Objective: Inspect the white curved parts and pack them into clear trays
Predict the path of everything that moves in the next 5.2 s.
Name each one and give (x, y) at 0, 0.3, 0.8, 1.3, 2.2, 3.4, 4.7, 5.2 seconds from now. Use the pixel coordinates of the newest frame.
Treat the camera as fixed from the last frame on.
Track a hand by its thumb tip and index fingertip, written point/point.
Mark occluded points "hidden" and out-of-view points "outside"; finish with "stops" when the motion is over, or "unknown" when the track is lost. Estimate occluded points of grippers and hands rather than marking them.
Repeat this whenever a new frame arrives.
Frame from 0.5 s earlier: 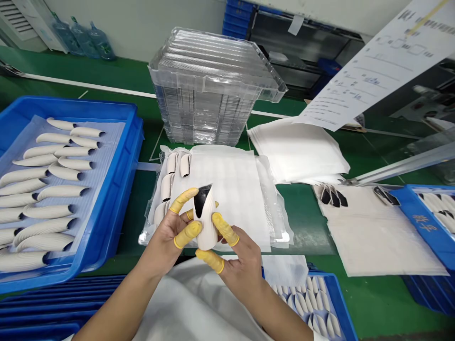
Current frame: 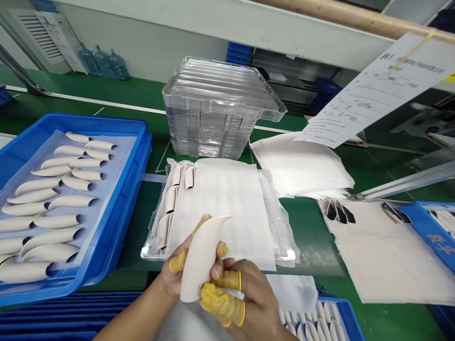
white curved shell pair: (200, 258) (217, 280) (219, 245) (193, 267) (186, 201) (186, 199) stops
left hand: (184, 252)/(214, 247) (190, 263)/(222, 233) (211, 247)/(208, 206) (173, 230)/(179, 223) (185, 189)/(190, 191) (192, 182)/(190, 176) unknown
right hand: (207, 294)/(202, 286) (237, 313)/(225, 301) (209, 283)/(229, 234) (213, 274)/(184, 270) (173, 271)/(175, 248) (175, 273)/(175, 247) (179, 266)/(174, 244) (181, 264)/(175, 240)

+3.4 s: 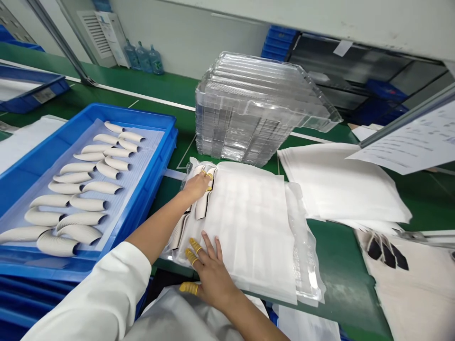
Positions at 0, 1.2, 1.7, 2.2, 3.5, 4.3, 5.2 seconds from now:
white curved shell pair: hidden hidden (73, 243) (87, 225) (188, 241) (232, 280) (225, 264)
right hand: (181, 284)/(185, 254) (186, 278)/(184, 252) (188, 278)/(186, 250) (188, 268)/(184, 241) (175, 276)/(184, 223) (252, 279)/(230, 284) (226, 303)/(233, 238)

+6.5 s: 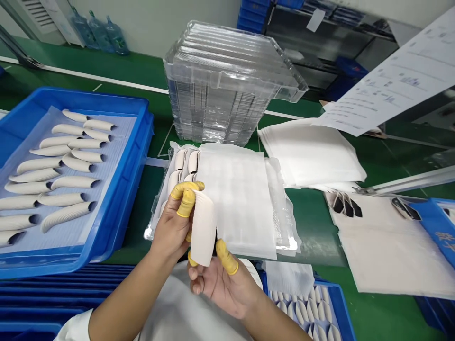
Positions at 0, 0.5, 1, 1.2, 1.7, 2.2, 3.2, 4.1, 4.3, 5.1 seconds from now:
white curved shell pair: (203, 228) (200, 239) (205, 234) (207, 232) (214, 224) (214, 225) (216, 226) (214, 230) (217, 253) (191, 280)
left hand: (191, 187)/(195, 186) (192, 190)/(203, 194) (188, 191)/(200, 194) (190, 191)/(196, 190) (201, 231)/(199, 196) (205, 232)/(197, 190) (211, 225)/(201, 190) (198, 233)/(219, 222) (195, 251)/(231, 248) (179, 230)/(182, 219)
right hand: (222, 233)/(192, 249) (217, 250)/(190, 244) (223, 250)/(191, 246) (228, 248)/(194, 247) (212, 254)/(223, 206) (207, 260)/(223, 209) (225, 241)/(226, 231) (220, 260)/(219, 256) (225, 284)/(222, 278) (203, 314)/(176, 282)

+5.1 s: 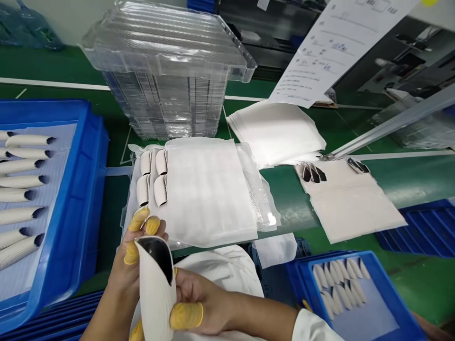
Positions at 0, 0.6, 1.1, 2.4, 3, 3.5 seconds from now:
white curved shell pair: (156, 286) (132, 220) (152, 202) (160, 225) (162, 229) (162, 229)
left hand: (137, 237)/(147, 224) (126, 193)/(126, 198) (144, 189)/(143, 192) (159, 211)/(159, 203) (178, 161)/(181, 158) (177, 165)/(180, 161)
right hand: (179, 314)/(153, 289) outside/(124, 315) (159, 263)/(158, 254) (163, 231)/(166, 227) (175, 228)/(175, 217) (177, 229)/(176, 221)

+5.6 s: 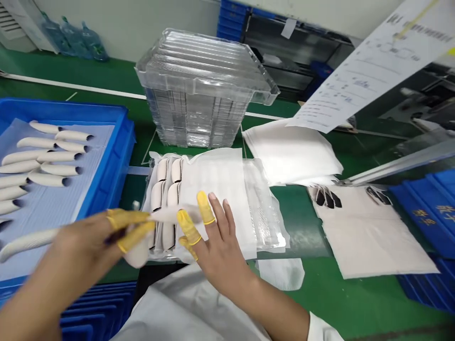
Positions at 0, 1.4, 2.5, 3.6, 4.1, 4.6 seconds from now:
white curved shell pair: (153, 227) (199, 236) (201, 238) (214, 234) (213, 230) (208, 237)
left hand: (133, 229)/(142, 219) (198, 206)/(197, 205) (203, 199)/(197, 207) (201, 217)/(197, 193) (205, 235)/(204, 203) (194, 235)/(208, 207)
right hand: (189, 235)/(178, 212) (198, 263)/(205, 209) (208, 278)/(206, 222) (221, 255)/(217, 221) (205, 265)/(219, 220) (207, 271)/(217, 240)

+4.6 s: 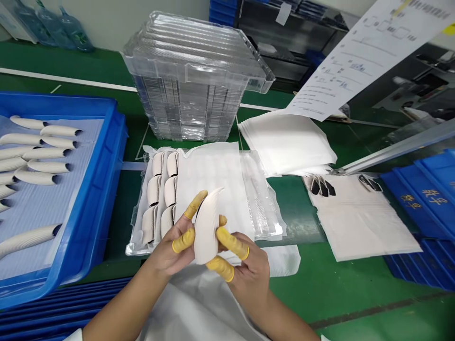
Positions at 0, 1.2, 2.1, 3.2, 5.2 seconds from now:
white curved shell pair: (207, 226) (200, 218) (194, 156) (192, 152) (182, 158)
left hand: (192, 225)/(206, 199) (173, 201)/(180, 194) (196, 156)/(192, 153) (187, 163)/(191, 163) unknown
right hand: (207, 259)/(215, 229) (214, 234)/(189, 246) (184, 246)/(183, 227) (183, 245)/(179, 224) (210, 195)/(178, 207)

